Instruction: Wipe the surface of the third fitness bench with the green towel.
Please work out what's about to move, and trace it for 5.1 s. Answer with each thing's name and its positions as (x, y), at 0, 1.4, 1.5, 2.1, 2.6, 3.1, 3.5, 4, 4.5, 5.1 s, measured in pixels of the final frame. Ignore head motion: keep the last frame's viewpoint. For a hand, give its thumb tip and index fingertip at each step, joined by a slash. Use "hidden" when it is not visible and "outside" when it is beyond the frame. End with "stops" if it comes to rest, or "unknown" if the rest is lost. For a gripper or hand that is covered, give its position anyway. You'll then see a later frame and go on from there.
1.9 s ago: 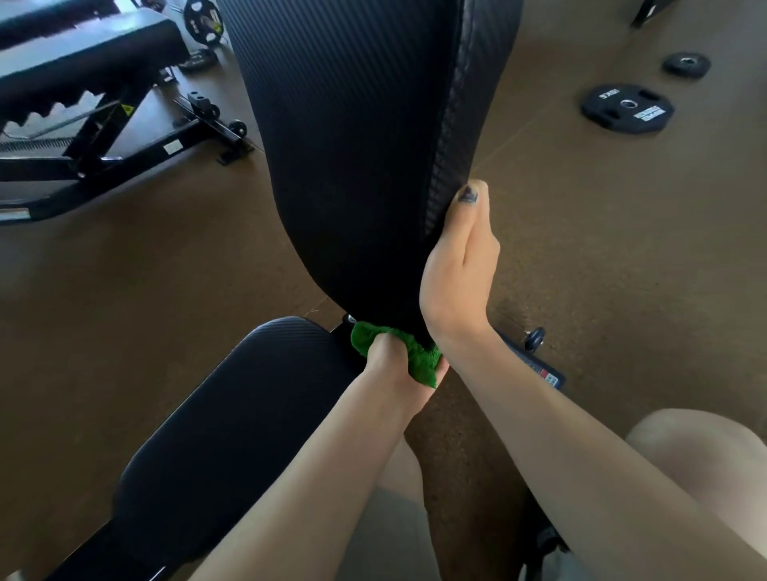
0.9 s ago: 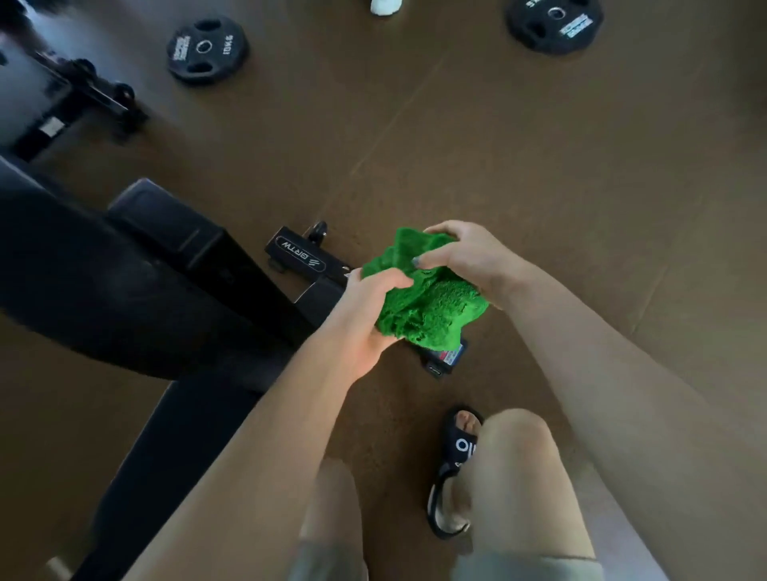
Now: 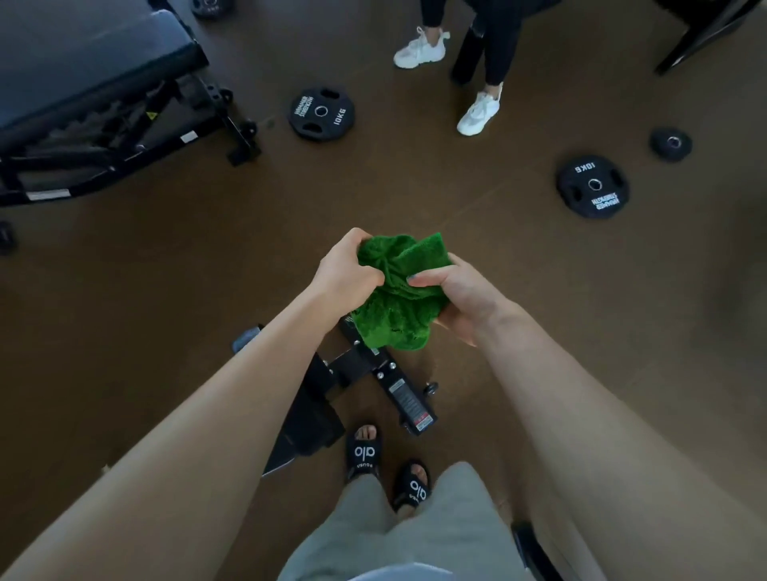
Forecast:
green towel: (399, 291) outside outside outside outside (168, 25) stops
left hand: (376, 274)/(382, 249) outside outside outside outside (140, 51)/(143, 58) stops
right hand: (408, 287)/(407, 261) outside outside outside outside (155, 41)/(149, 30) (149, 35)/(139, 24) (157, 37)/(146, 34) (159, 38)/(148, 33) (162, 33)/(152, 26)

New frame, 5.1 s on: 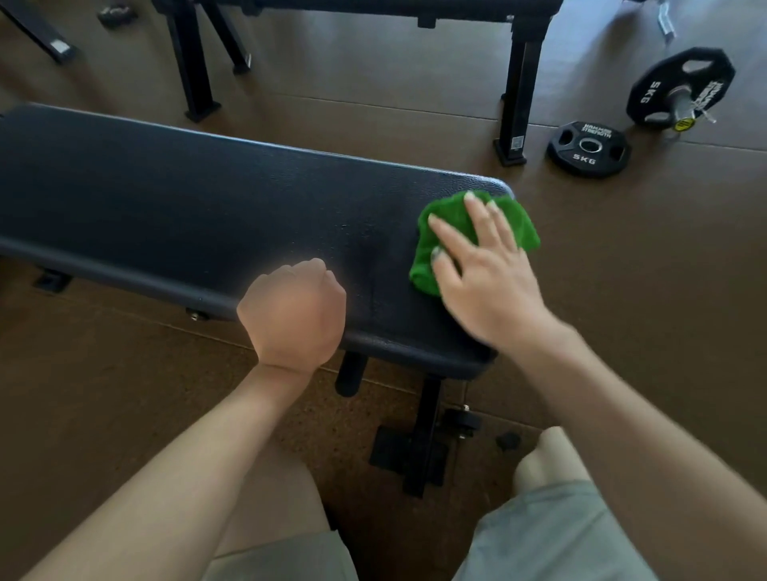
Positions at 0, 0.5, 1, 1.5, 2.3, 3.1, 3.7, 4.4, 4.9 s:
green towel: (472, 235) (467, 254) (475, 261) (453, 181) (428, 259) (308, 256) (311, 258) (331, 280) (320, 183)
left hand: (315, 270)/(312, 301) (316, 269)/(312, 301) (313, 270)/(312, 302) (317, 271)/(313, 299) (320, 271)/(315, 296) (200, 203)/(208, 231) (235, 218)/(245, 202) stops
right hand: (436, 248)/(431, 212) (435, 271)/(435, 234) (444, 280)/(451, 239) (399, 188)/(407, 165) (370, 295)/(359, 251) (256, 278)/(262, 245) (259, 280)/(272, 242) (281, 311)/(285, 266) (264, 192)/(267, 166)

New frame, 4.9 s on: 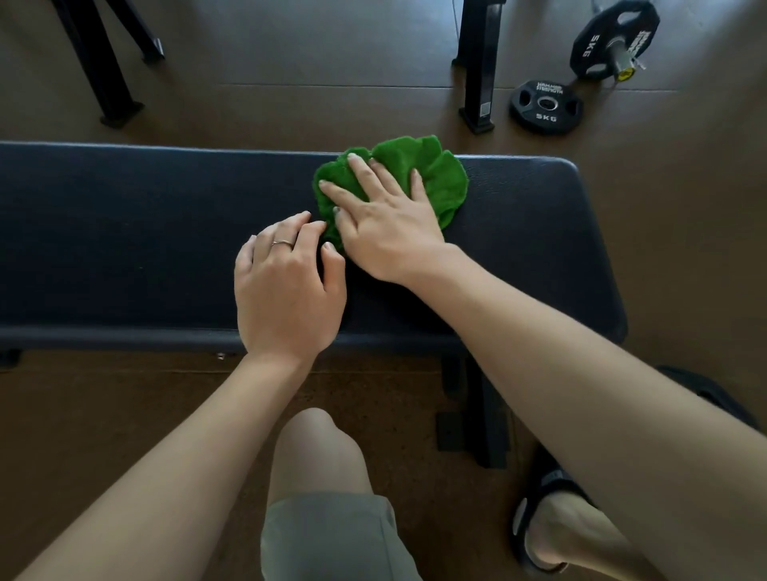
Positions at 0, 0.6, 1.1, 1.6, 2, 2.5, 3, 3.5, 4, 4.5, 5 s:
green towel: (393, 189) (389, 189) (416, 234) (382, 196) (347, 219) (326, 255) (340, 276) (344, 274) (303, 215) (350, 163) (364, 219)
left hand: (323, 243)/(314, 225) (322, 249)/(312, 227) (320, 247)/(316, 228) (232, 231)/(227, 221) (231, 232)/(227, 222) (214, 232)/(226, 223) (208, 241)/(226, 225) (207, 240)/(226, 224) (197, 240)/(221, 220) stops
right hand: (337, 211)/(323, 179) (332, 210)/(329, 176) (361, 258)/(349, 219) (330, 218)/(318, 188) (294, 242)/(278, 212) (266, 299)/(255, 262) (296, 333)/(282, 286) (303, 322)/(289, 281) (261, 251)/(243, 229) (294, 173)/(309, 154) (302, 245)/(301, 204)

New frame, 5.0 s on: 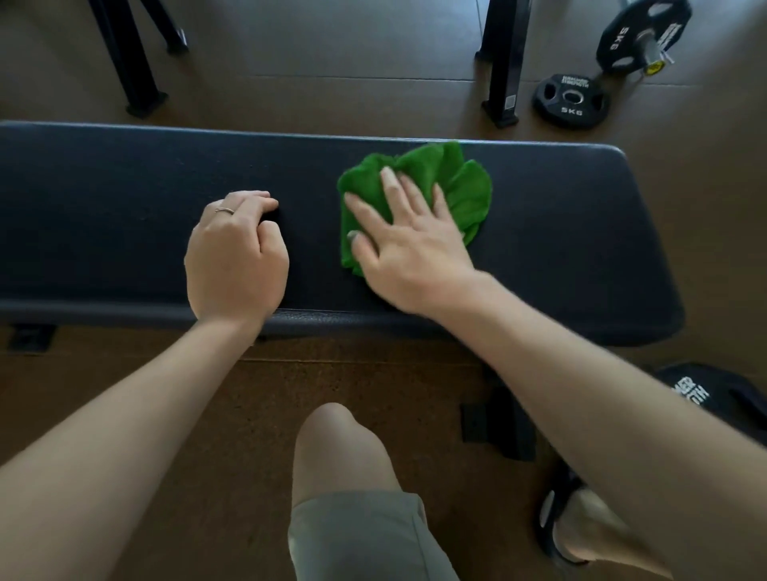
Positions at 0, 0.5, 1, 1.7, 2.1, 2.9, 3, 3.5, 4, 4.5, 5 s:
green towel: (415, 204) (394, 201) (339, 207) (252, 199) (194, 247) (194, 236) (250, 237) (238, 138) (330, 143) (211, 155) (139, 221)
left hand: (255, 222)/(272, 203) (254, 218)/(275, 201) (237, 210)/(245, 199) (68, 224)/(75, 231) (52, 222)/(83, 234) (39, 219)/(83, 233) (41, 218)/(85, 233) (49, 224)/(86, 236) (51, 224)/(87, 236) (52, 224)/(87, 237) outside
right hand: (355, 228)/(351, 187) (343, 232)/(326, 197) (293, 256)/(265, 228) (197, 229)/(184, 191) (147, 313)/(149, 257) (145, 270)/(143, 230) (200, 265)/(201, 223) (180, 145)/(188, 121) (274, 143)/(286, 126) (159, 170)/(157, 142) (79, 260)/(74, 222)

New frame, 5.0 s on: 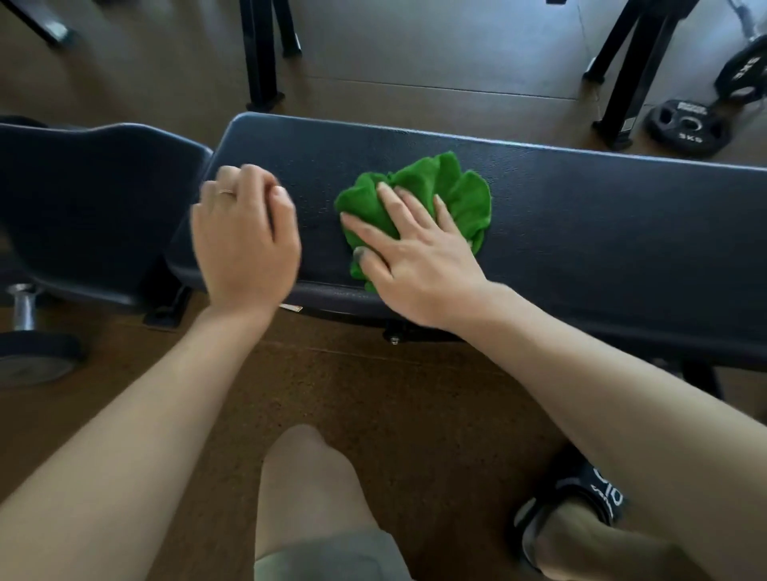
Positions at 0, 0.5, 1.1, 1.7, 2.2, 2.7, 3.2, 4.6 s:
green towel: (413, 216) (362, 185) (347, 184) (304, 185) (230, 186) (215, 204) (220, 205) (316, 142)
left hand: (272, 187)/(270, 195) (231, 187)/(239, 195) (227, 188)/(238, 193) (187, 190)/(192, 191) (132, 250)/(189, 240) (132, 236)/(203, 229) (128, 234)/(200, 226) (160, 242)/(178, 238)
right hand: (361, 248)/(344, 212) (311, 209)/(295, 183) (292, 208)/(277, 181) (260, 229)/(235, 203) (189, 235)/(162, 216) (178, 259)/(152, 233) (187, 262)/(157, 237) (270, 168)/(257, 140)

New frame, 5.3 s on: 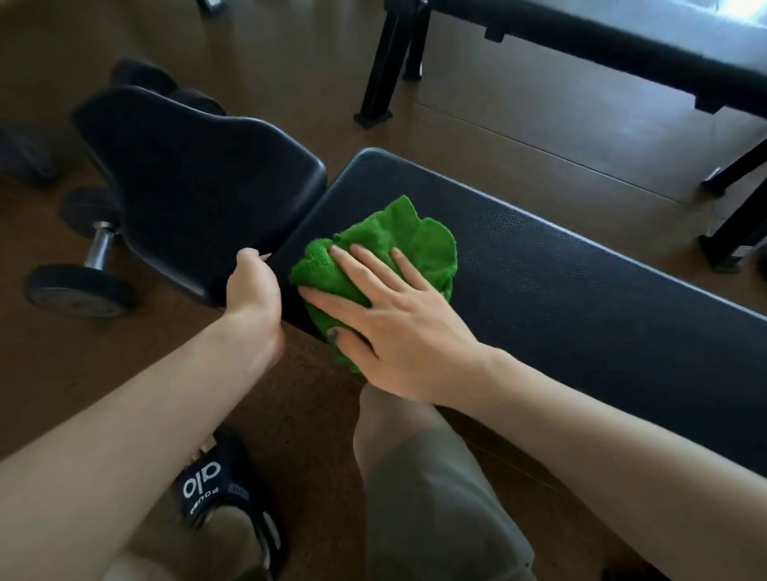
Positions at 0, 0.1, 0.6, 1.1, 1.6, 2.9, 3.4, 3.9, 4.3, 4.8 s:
green towel: (375, 276) (376, 255) (357, 185) (339, 223) (319, 231) (167, 179) (145, 162) (155, 122) (186, 123) (191, 168)
left hand: (263, 251)/(292, 250) (261, 253)/(290, 252) (267, 261)/(289, 258) (265, 254)/(294, 250) (95, 140)/(78, 129) (66, 111)/(94, 105) (81, 123)/(107, 118) (78, 105)/(122, 111) (77, 111)/(96, 107) (73, 114)/(93, 110)
right hand: (334, 326)/(305, 288) (341, 292)/(311, 260) (306, 205)/(289, 192) (279, 251)/(261, 229) (261, 243)/(263, 230) (121, 197)/(114, 160) (102, 185)/(90, 150) (107, 127)/(100, 96) (139, 123)/(134, 93) (135, 174)/(143, 139)

